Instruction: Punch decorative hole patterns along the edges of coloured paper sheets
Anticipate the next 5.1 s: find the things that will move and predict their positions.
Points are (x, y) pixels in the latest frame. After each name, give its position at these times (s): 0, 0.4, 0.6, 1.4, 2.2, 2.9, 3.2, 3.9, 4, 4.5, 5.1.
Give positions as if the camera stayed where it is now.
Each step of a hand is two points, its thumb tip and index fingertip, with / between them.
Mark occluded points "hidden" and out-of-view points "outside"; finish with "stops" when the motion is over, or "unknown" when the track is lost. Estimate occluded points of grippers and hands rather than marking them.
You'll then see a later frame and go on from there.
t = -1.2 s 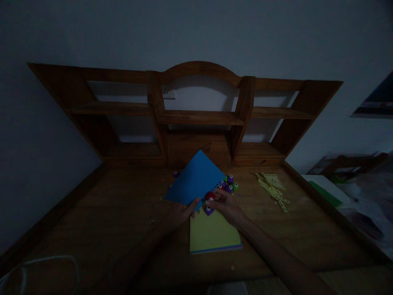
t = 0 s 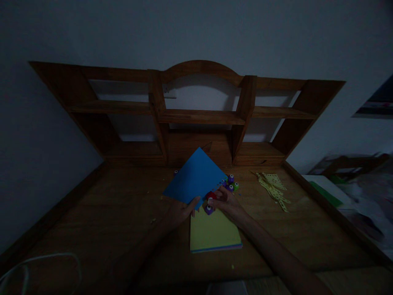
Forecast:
red craft punch: (211, 197) (212, 198) (215, 194) (225, 196) (225, 197) (220, 201) (219, 202) (218, 203) (217, 203) (222, 198) (223, 195)
left hand: (200, 198)/(194, 210) (196, 195)/(194, 203) (194, 194)/(194, 204) (198, 196)/(197, 205) (188, 186)/(182, 180) (202, 205)/(208, 197) (202, 204)/(207, 199) (202, 200)/(204, 200) (200, 198)/(202, 196) (201, 196)/(202, 190) (200, 194)/(202, 191)
right hand: (210, 203)/(211, 191) (210, 203)/(214, 195) (213, 197)/(215, 191) (211, 199)/(211, 196) (212, 198)/(214, 197) (208, 201)/(208, 200) (207, 202)/(206, 203) (206, 205)/(207, 205) (206, 205)/(207, 205) (210, 198)/(210, 198) (213, 194)/(212, 194)

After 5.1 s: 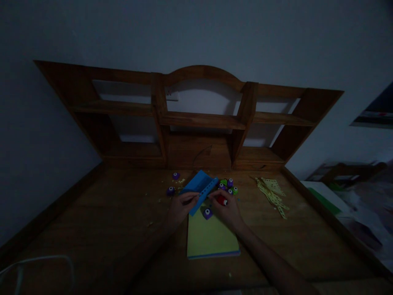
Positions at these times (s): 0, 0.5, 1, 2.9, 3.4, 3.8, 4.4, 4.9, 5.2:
blue paper sheet: (200, 188) (197, 182) (191, 180) hidden (197, 168) stops
red craft punch: (222, 200) (224, 200) (229, 193) (230, 194) (229, 194) (231, 194) (231, 194) (230, 194) (221, 211)
left hand: (198, 198)/(200, 195) (193, 192)/(193, 192) (183, 185)/(183, 183) unknown
right hand: (212, 198)/(211, 198) (216, 197)/(214, 196) (222, 191)/(220, 190) (224, 192)/(220, 193) (223, 191)/(220, 192) (224, 191)/(222, 194) (224, 190)/(222, 196) (222, 192)/(221, 197) (208, 221)/(209, 201)

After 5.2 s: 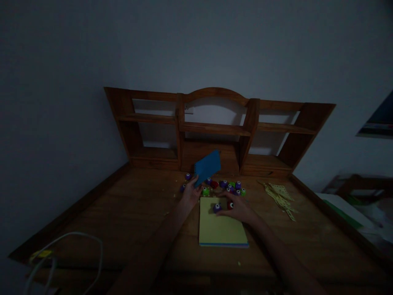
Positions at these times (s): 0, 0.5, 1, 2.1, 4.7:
blue paper sheet: (208, 166) (201, 165) (200, 163) (200, 167) (198, 168)
red craft punch: (230, 206) (229, 201) (235, 196) (232, 186) (227, 193)
purple craft punch: (217, 208) (223, 197) (223, 195) stops
left hand: (199, 178)/(198, 177) (207, 181)/(204, 179) (206, 179)/(204, 178) (199, 177)/(198, 180) (200, 178)/(198, 178)
right hand: (218, 213)/(219, 197) (221, 202)/(221, 193) (228, 192)/(227, 184) (230, 188)/(231, 181) (245, 201)/(240, 195)

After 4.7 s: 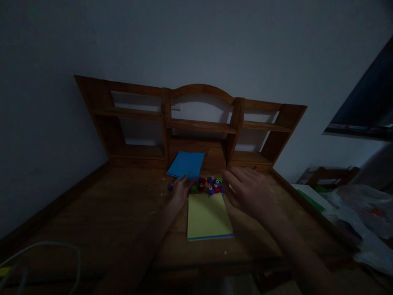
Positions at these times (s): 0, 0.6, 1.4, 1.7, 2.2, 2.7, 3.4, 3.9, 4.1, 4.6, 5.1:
blue paper sheet: (186, 166) (189, 164) (202, 159) (201, 159) (208, 167) (202, 164) (191, 161) (195, 160) (198, 161) (208, 164) (209, 166)
purple craft punch: hidden (221, 184) (220, 175) (217, 178) (226, 178) (225, 180) (221, 174) (213, 178) (213, 179) (211, 181) (211, 182)
left hand: (188, 175)/(185, 175) (192, 178)/(188, 176) (197, 175)/(196, 161) (200, 176)/(196, 160) (203, 177)/(192, 161) (195, 174)/(195, 176) (202, 178)/(201, 175) (204, 177)/(202, 176) (205, 179)/(203, 176) (206, 180)/(206, 181) (205, 180)/(206, 181)
right hand: (229, 194)/(225, 188) (220, 186)/(218, 182) (218, 175)/(216, 173) (218, 174)/(215, 178) (217, 177)/(219, 180) (216, 179)/(217, 181) (220, 176)/(218, 173) (213, 181)/(210, 176) (213, 181)/(210, 177) (211, 184)/(210, 182) (211, 184)/(210, 182)

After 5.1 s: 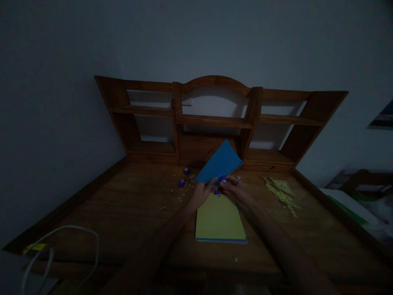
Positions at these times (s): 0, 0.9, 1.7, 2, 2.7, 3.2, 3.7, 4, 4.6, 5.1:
blue paper sheet: (220, 164) (220, 165) (213, 160) (214, 161) (218, 164) (193, 155) stops
purple craft punch: (222, 181) (223, 183) (223, 181) (221, 182) (220, 185) (230, 173) hidden hidden hidden hidden
left hand: (216, 179)/(217, 180) (217, 180)/(219, 181) (213, 178)/(214, 175) (213, 176)/(212, 168) (214, 178)/(214, 172) (200, 169)/(202, 179) stops
right hand: (222, 184)/(221, 182) (222, 182)/(222, 184) (221, 182)/(221, 179) (219, 184)/(219, 181) (218, 186)/(219, 185) (233, 172)/(230, 170) unknown

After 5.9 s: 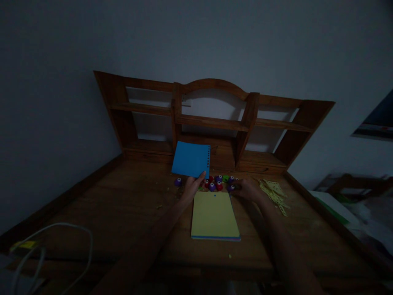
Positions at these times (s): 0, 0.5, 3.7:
left hand: (205, 173)/(204, 179) (204, 173)/(203, 180) (202, 171)/(199, 172)
right hand: (233, 192)/(230, 187) (235, 190)/(235, 182) (213, 189)/(212, 182)

